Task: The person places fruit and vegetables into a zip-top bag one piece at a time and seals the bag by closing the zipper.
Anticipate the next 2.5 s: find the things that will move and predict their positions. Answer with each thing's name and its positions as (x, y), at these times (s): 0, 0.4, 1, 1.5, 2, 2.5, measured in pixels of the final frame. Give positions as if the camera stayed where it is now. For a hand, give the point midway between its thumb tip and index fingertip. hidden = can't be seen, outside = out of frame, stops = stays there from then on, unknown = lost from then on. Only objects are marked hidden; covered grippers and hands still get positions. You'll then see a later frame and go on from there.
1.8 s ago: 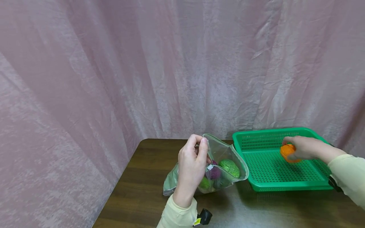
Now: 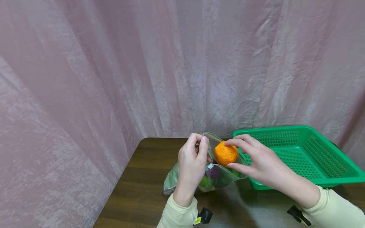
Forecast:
orange fruit: (226, 153) (219, 151) (216, 152) (214, 153) (215, 156) (215, 156)
right hand: (224, 156) (217, 156) (217, 155) (220, 156) (228, 145) unknown

